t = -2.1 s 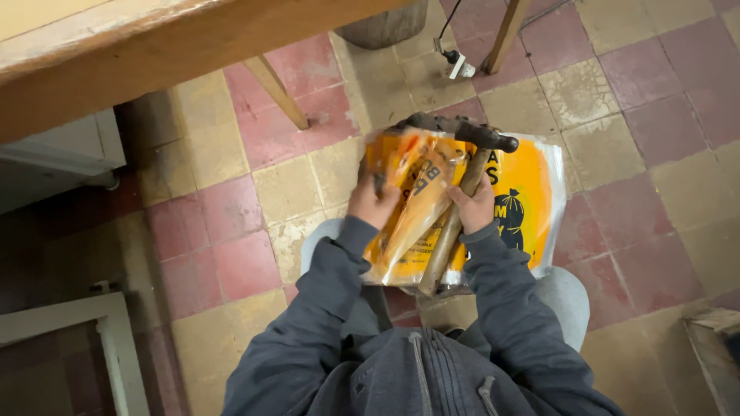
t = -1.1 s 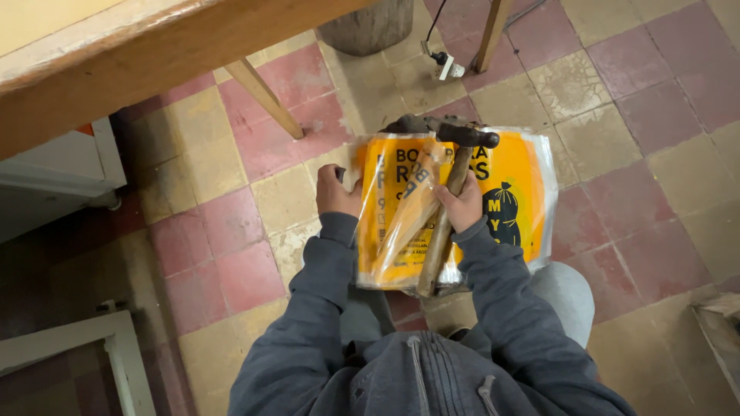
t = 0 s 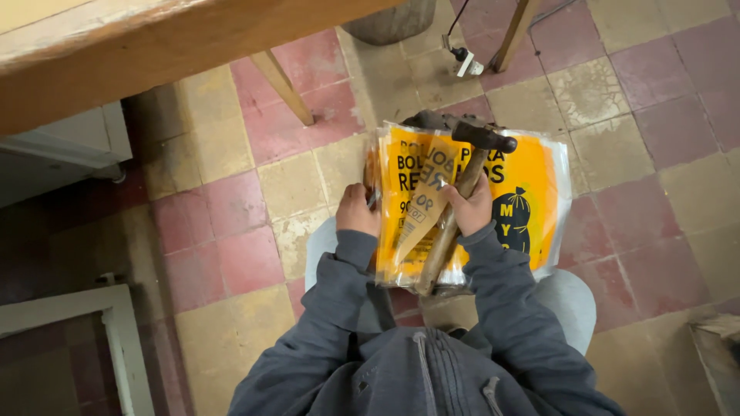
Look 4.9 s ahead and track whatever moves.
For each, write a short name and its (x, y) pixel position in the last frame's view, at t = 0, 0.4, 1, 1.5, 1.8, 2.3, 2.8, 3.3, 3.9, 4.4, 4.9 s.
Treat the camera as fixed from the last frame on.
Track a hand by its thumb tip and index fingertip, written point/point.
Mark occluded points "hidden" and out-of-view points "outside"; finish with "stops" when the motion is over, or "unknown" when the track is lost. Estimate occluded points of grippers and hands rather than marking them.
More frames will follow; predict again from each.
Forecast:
ball-peen hammer with wooden handle: (461, 199) (464, 197) (464, 196) (458, 200) (460, 198) (460, 197) (459, 193) (440, 161) (420, 173) (428, 165) (422, 187)
small metal hole punch: (404, 217) (413, 226) (429, 240) (357, 173) (377, 120) (386, 128) (384, 128) (383, 132) hidden hidden (380, 130)
stack of yellow printed plastic bags: (468, 208) (462, 208) (461, 210) (461, 206) (464, 204) (464, 204) (463, 200) (452, 205) (448, 199) (451, 202) (456, 203)
left hand: (383, 202)/(369, 199) (423, 231)/(428, 239) (431, 228)/(425, 236) (361, 174)/(365, 179) (389, 126)/(384, 118) (391, 134)/(389, 128) (390, 138)/(388, 136) (387, 141)/(384, 130) stops
right hand: (445, 186)/(464, 170) (450, 182)/(472, 168) (452, 189)/(470, 167) (456, 176)/(454, 170) (459, 174)/(456, 170) (458, 176)/(457, 167) (458, 172)/(460, 160) (417, 153)/(440, 131) (411, 159)/(427, 144) (419, 156)/(438, 146) (422, 156)/(426, 149)

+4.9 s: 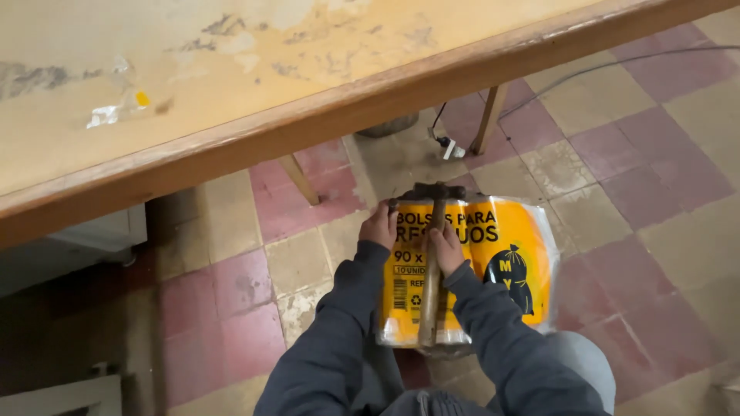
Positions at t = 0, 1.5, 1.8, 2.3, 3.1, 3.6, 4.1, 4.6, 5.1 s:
ball-peen hammer with wooden handle: (434, 254) (435, 251) (437, 250) (435, 254) (434, 250) (433, 251) (427, 253) (653, 322) outside
small metal hole punch: (392, 205) (432, 289) hidden hidden (377, 205) (376, 207) (387, 149) outside hidden
stack of yellow printed plastic bags: (468, 268) (470, 267) (468, 267) (468, 269) (463, 265) (461, 267) (457, 269) (518, 189) hidden
left hand: (398, 214)/(392, 204) (423, 263)/(425, 271) (421, 264)/(426, 270) (429, 257)/(398, 239) (390, 217)/(383, 207) (384, 219)/(382, 209) (391, 219)/(385, 214) (454, 179)/(457, 170) unknown
right hand: (431, 226)/(434, 219) (434, 231)/(441, 216) (439, 229)/(448, 216) (441, 230)/(445, 217) (437, 230)/(431, 222) (434, 232)/(433, 215) (428, 230)/(436, 219) (626, 340)/(621, 338) outside

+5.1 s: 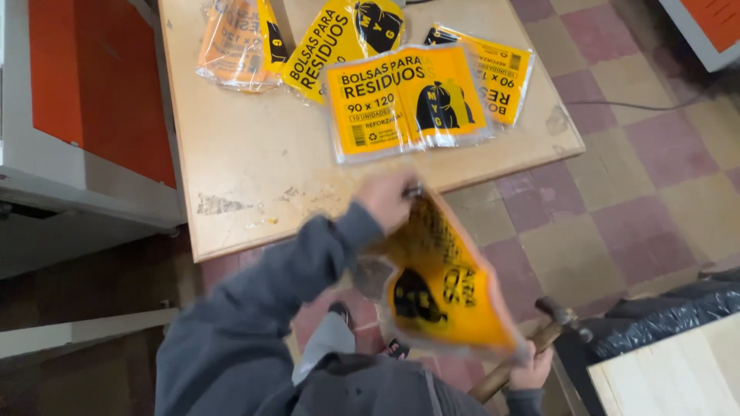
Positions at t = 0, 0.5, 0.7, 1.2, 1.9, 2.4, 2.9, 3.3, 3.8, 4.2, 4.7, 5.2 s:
ball-peen hammer with wooden handle: (530, 350) (512, 314) (432, 266) (343, 204) (357, 173) stops
small metal hole punch: (412, 191) (348, 73) (346, 85) (347, 84) (340, 75) (343, 118) (334, 121) (328, 110) (318, 119) stops
stack of yellow printed plastic bags: (445, 277) (415, 147) (405, 145) (427, 146) (419, 127) (415, 131) (395, 133) (398, 142) (396, 128) (406, 123) (421, 109) (455, 167)
single yellow printed plastic bag: (341, 40) (341, 40) (341, 40) (341, 40) (341, 40) (341, 40) (341, 40) (341, 40) (341, 40) (341, 40) (341, 40) (375, 67)
left hand: (404, 193)/(415, 183) (356, 98)/(358, 93) (358, 108)/(357, 108) (360, 106)/(358, 112) (342, 103)/(336, 103) (349, 141)/(343, 148) (345, 141)/(338, 145) (337, 140)/(332, 140) (367, 150)/(347, 141) (391, 149)/(382, 154) (406, 151)/(405, 142) (401, 137)/(396, 118)
right hand: (529, 346)/(532, 342) (509, 328)/(520, 321) (433, 303)/(443, 283) (330, 226)/(331, 213) (476, 118)/(513, 117) (479, 129)/(500, 127) (432, 136)/(444, 134) (436, 156)/(449, 150) (441, 144)/(462, 134) (423, 153)/(436, 148) (402, 154)/(420, 151) (445, 186)/(455, 188)

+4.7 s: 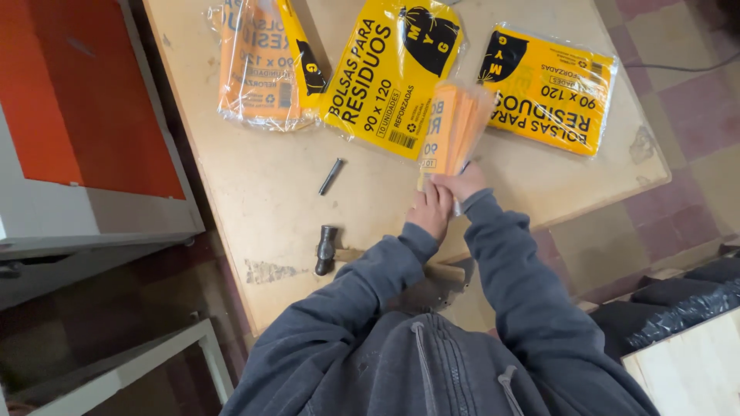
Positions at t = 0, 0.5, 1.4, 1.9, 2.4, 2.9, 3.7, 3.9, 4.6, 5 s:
stack of yellow printed plastic bags: (454, 133) (501, 197) (568, 263) (519, 265) (500, 270) (479, 288) (404, 149) (387, 133) (447, 102) (423, 90)
single yellow printed plastic bag: (391, 75) (398, 88) (400, 78) (419, 116) (499, 133) (492, 160) (381, 130) (369, 114) (456, 90) (434, 85)
left hand: (440, 196)/(438, 184) (428, 163)/(421, 139) (429, 151)/(427, 131) (450, 150)/(450, 148) (451, 167)/(449, 166) (507, 226)/(504, 225) (412, 229)/(395, 235) (396, 238)/(371, 240) (296, 122)/(302, 110) (297, 113)/(297, 109)
right hand: (429, 181)/(448, 171) (478, 217)/(488, 214) (521, 279)/(535, 276) (470, 260)/(486, 251) (472, 248)/(483, 239) (477, 232)/(478, 209) (426, 135)/(424, 132) (425, 118)/(415, 115) (414, 128)/(415, 109) (378, 127)/(383, 102)

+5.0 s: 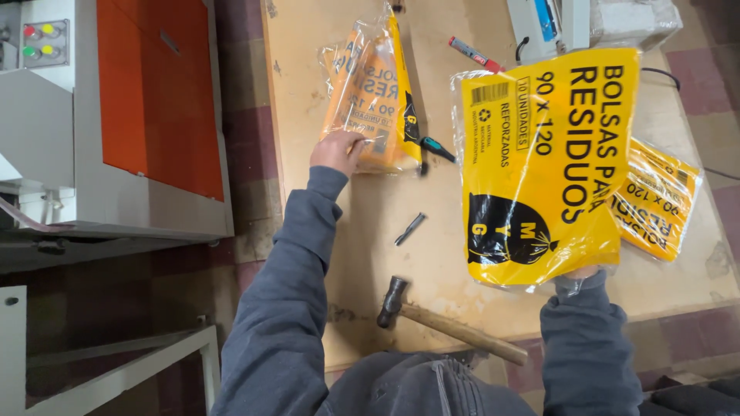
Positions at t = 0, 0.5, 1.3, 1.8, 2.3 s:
stack of yellow printed plastic bags: (549, 179) (399, 109) (504, 131) stops
single yellow printed plastic bag: (546, 168) (391, 84) (497, 107) stops
folded yellow pack of bags: (650, 199) (650, 199) (632, 201) (633, 207) (605, 222)
left hand: (362, 146)/(363, 142) (338, 209)/(326, 215) (428, 259)/(417, 280) (438, 252)/(512, 253) (522, 300)/(522, 288)
right hand: (438, 172)/(447, 149) (394, 140)/(406, 112) (572, 227)/(585, 210) (582, 230)/(587, 229) (516, 289)/(505, 259)

